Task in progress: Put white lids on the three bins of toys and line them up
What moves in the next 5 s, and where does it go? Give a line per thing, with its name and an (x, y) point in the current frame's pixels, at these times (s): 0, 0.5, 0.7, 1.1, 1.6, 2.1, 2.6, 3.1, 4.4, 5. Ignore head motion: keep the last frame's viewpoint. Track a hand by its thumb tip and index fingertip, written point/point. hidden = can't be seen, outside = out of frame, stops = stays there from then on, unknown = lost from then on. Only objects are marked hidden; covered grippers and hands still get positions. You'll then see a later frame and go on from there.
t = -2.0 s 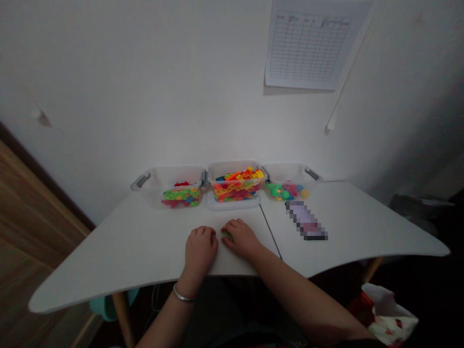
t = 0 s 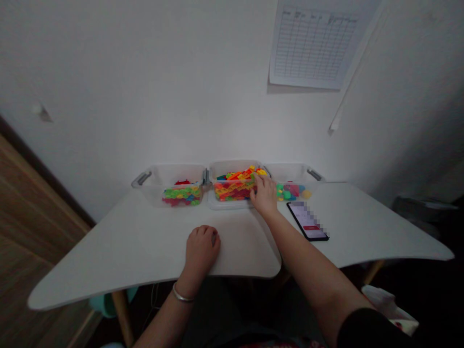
clear bin of orange and yellow blocks: (238, 183) (238, 183) (238, 183) (238, 182) (242, 182) (238, 222) (237, 215) (236, 213) (231, 214) (205, 221)
left hand: (216, 236)/(216, 235) (215, 235)/(216, 234) (215, 235)/(215, 234) (215, 235)/(216, 234) (215, 235)/(215, 231) (188, 222)/(188, 210) (236, 236)/(235, 235) (237, 227)/(233, 226) (223, 231)/(218, 233) (235, 224)/(228, 208)
right hand: (253, 189)/(253, 175) (252, 192)/(251, 177) (256, 185)/(254, 177) (256, 184)/(252, 181) (265, 186)/(260, 184) (271, 229)/(266, 229) (256, 236)/(255, 234) (246, 228)/(249, 223) (259, 222)/(257, 211) (262, 213)/(254, 209)

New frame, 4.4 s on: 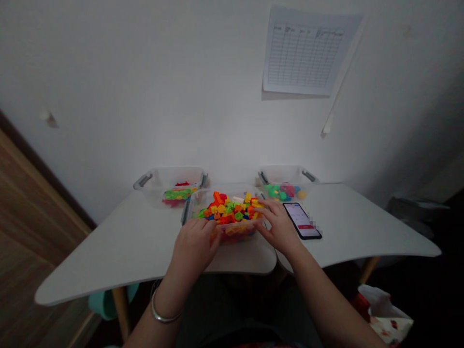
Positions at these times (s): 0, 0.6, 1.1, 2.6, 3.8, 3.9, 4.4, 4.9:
clear bin of orange and yellow blocks: (228, 214) (204, 220) (190, 220) (204, 221) (216, 244) stops
white lid with gray handle: (232, 190) (232, 190) (235, 195) (243, 187) (219, 213) (221, 214) (223, 216) (223, 195)
left hand: (220, 229)/(216, 232) (232, 223)/(226, 208) (216, 223)/(211, 209) (244, 232)/(245, 225) (194, 234)/(173, 207) (193, 234)/(169, 207) (188, 229)/(160, 207) (189, 215)/(160, 189)
right hand: (255, 221)/(253, 211) (258, 213)/(250, 209) (255, 207)/(252, 207) (285, 194)/(283, 199) (261, 230)/(261, 210) (261, 229)/(261, 210) (274, 221)/(276, 207) (275, 193)/(282, 181)

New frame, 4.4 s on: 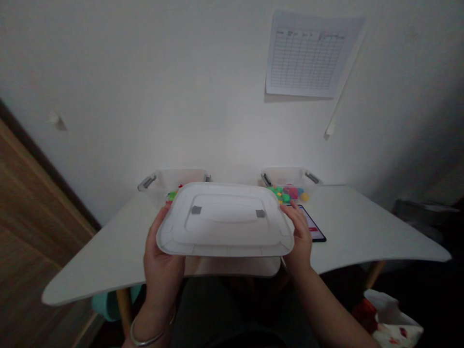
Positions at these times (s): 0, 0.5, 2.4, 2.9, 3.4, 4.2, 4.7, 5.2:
clear bin of orange and yellow blocks: (219, 246) (219, 246) (238, 240) (238, 239) (238, 238) (238, 237) (217, 238) (189, 238)
white lid with gray handle: (227, 217) (226, 196) (240, 214) (240, 213) (239, 212) (238, 211) (212, 211) (193, 210)
white lid with gray handle: (236, 190) (236, 190) (236, 190) (236, 190) (236, 190) (236, 190) (236, 190) (240, 199)
left hand: (192, 230)/(164, 208) (192, 217)/(164, 190) (202, 224)/(196, 211) (205, 225)/(193, 211) (207, 225)/(200, 206) (210, 222)/(201, 206) (214, 221)/(210, 208) (222, 222)/(222, 211)
right hand: (278, 222)/(279, 209) (278, 195)/(285, 182) (277, 217)/(282, 208) (276, 219)/(280, 206) (276, 218)/(272, 209) (274, 216)/(277, 203) (249, 227)/(252, 204) (251, 219)/(249, 208)

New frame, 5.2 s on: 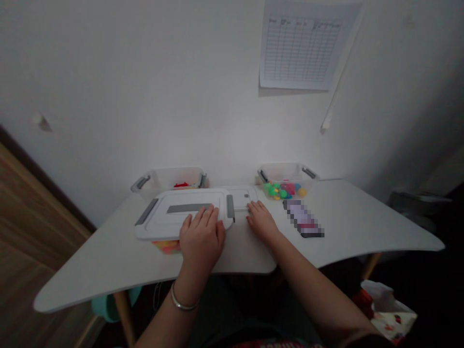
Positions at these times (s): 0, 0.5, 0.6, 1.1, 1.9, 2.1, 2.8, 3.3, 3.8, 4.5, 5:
clear bin of orange and yellow blocks: (185, 239) (185, 239) (185, 239) (190, 238) (217, 237) (223, 234) (236, 227) (241, 216) (237, 211) (231, 206) (234, 197)
clear bin of green, red and blue toys: (175, 181) (175, 181) (175, 181) (175, 181) (175, 181) (175, 181) (175, 181) (175, 181) (175, 181) (175, 181) (174, 190)
white lid with gray handle: (188, 210) (188, 210) (188, 210) (189, 210) (185, 204) (181, 204) (236, 223) (238, 210) (234, 204) (232, 196) (231, 190)
white lid with gray handle: (238, 197) (248, 209) (251, 210) (263, 203) (234, 203) (228, 202) (238, 198) (248, 189) (245, 185) (235, 182) (236, 175)
white lid with gray handle: hidden hidden hidden hidden (233, 226) (227, 225) (238, 217) hidden hidden hidden hidden
left hand: (219, 222)/(218, 210) (220, 223)/(219, 210) (220, 223)/(219, 211) (202, 227)/(203, 216) (205, 228)/(192, 204) (208, 231)/(195, 208) (214, 228)/(210, 207) (223, 215)/(221, 194) (219, 208)/(217, 191) (211, 206)/(208, 196) (202, 198)/(194, 183)
right hand: (249, 217)/(247, 206) (258, 229)/(259, 233) (262, 228)/(263, 232) (282, 215)/(283, 220) (263, 228)/(266, 233) (260, 225)/(262, 229) (263, 220)/(264, 213) (257, 211)/(251, 203) (249, 204)/(244, 198) (243, 198)/(238, 191) (245, 189)/(238, 181)

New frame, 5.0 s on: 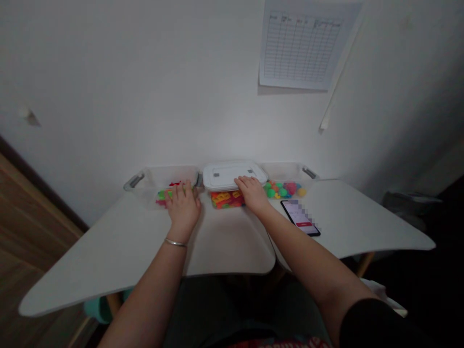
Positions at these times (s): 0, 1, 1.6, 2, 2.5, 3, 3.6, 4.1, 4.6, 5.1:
clear bin of green, red and blue toys: (169, 189) (177, 219) (229, 219) (234, 222) stops
white lid with gray handle: (233, 174) (233, 172) (233, 172) (232, 171) (232, 169) (233, 161) (232, 196) (231, 217) (236, 227) (235, 199)
left hand: (199, 197)/(190, 182) (210, 224)/(208, 224) (260, 240)/(266, 225) (209, 219)/(202, 209) (215, 224)/(208, 214) (214, 223)/(207, 216) (205, 219)/(191, 193) (195, 223)/(195, 215) (191, 220)/(174, 206) (202, 221)/(176, 197)
right hand: (242, 189)/(235, 181) (240, 185)/(233, 176) (238, 179)/(233, 176) (240, 180)/(235, 178) (241, 170)/(240, 172) (243, 160)/(242, 163) (251, 204)/(249, 210) (261, 236)/(263, 220) (280, 220)/(278, 207) (281, 213)/(278, 202)

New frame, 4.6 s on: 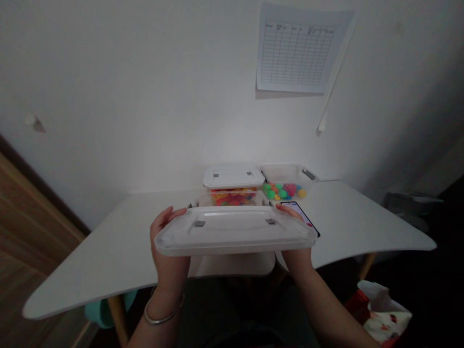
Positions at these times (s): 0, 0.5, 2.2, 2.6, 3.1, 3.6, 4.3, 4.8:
clear bin of green, red and blue toys: (232, 202) (232, 202) (235, 246) (235, 246) (235, 247) (188, 239) (160, 234) (162, 210)
white lid with gray handle: (235, 229) (234, 201) (233, 214) (232, 214) (232, 214) (194, 209) (162, 207) (164, 190)
left hand: (191, 222)/(175, 209) (203, 223)/(177, 200) (195, 221)/(190, 206) (194, 221)/(193, 206) (199, 220)/(197, 205) (231, 232)/(232, 217) (201, 222)/(198, 214) (191, 204)/(191, 196)
right hand: (279, 222)/(277, 209) (280, 215)/(277, 204) (274, 219)/(276, 205) (271, 220)/(270, 206) (266, 223)/(265, 205) (236, 234)/(234, 211) (246, 238)/(245, 215) (246, 240)/(243, 220)

